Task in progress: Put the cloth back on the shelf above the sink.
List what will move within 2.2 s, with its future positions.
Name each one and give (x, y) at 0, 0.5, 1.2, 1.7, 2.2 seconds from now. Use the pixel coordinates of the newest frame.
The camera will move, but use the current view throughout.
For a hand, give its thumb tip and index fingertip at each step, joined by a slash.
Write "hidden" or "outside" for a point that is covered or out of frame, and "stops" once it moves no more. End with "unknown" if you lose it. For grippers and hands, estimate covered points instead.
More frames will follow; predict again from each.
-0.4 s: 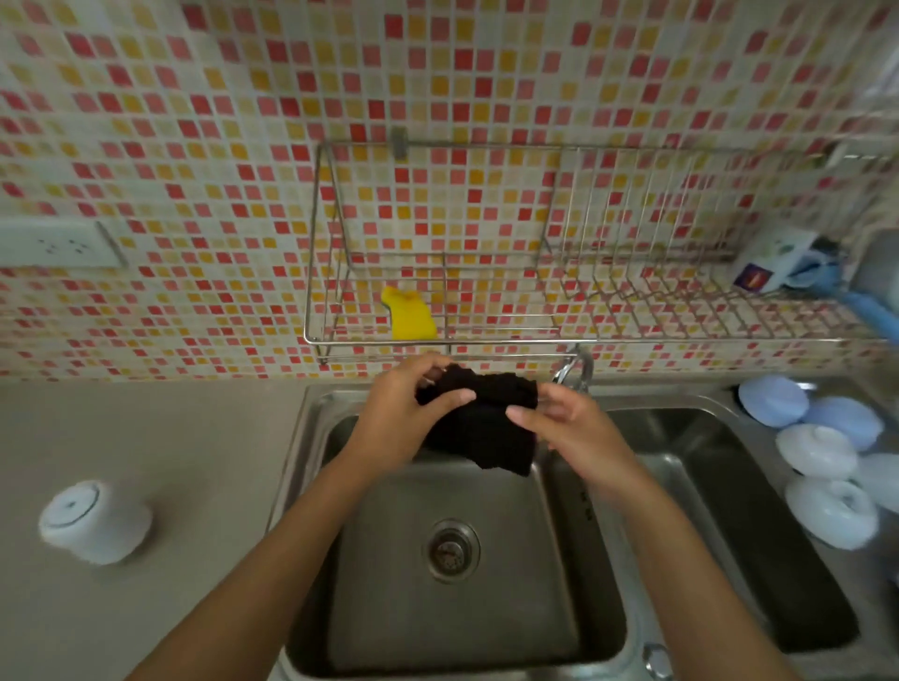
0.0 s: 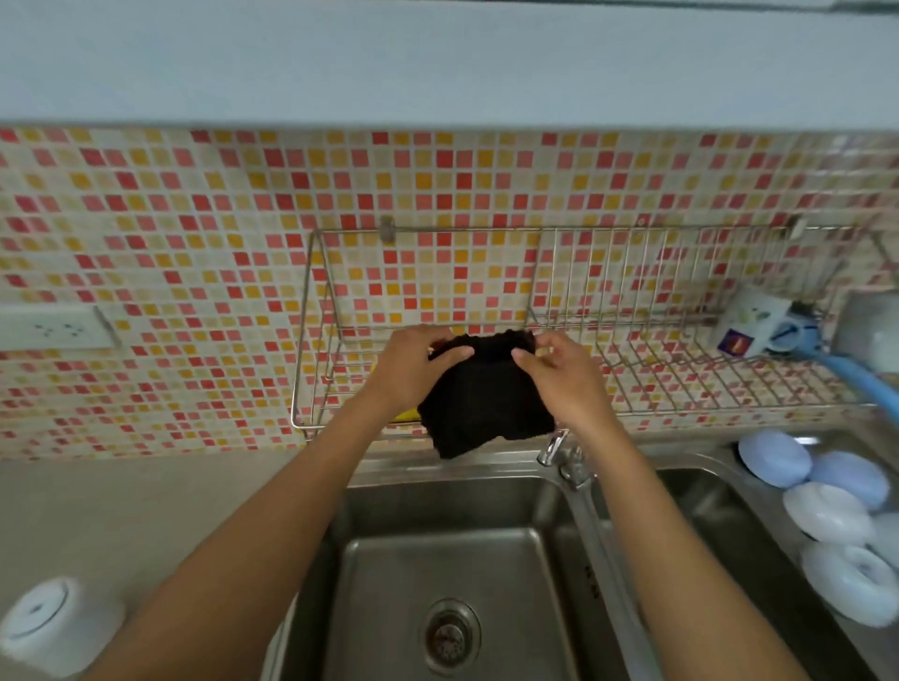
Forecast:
black cloth: (483, 392) (473, 397) (460, 395) stops
yellow sponge: (407, 413) (407, 413) (374, 396) (371, 388) (371, 388)
left hand: (470, 346)/(452, 364) (440, 365)/(409, 341) (390, 369)/(377, 360) (388, 397)/(386, 374) (379, 462)/(360, 388)
right hand: (514, 348)/(521, 350) (487, 370)/(488, 351) (459, 393)/(468, 364) (477, 382)/(488, 426) (482, 431)/(504, 387)

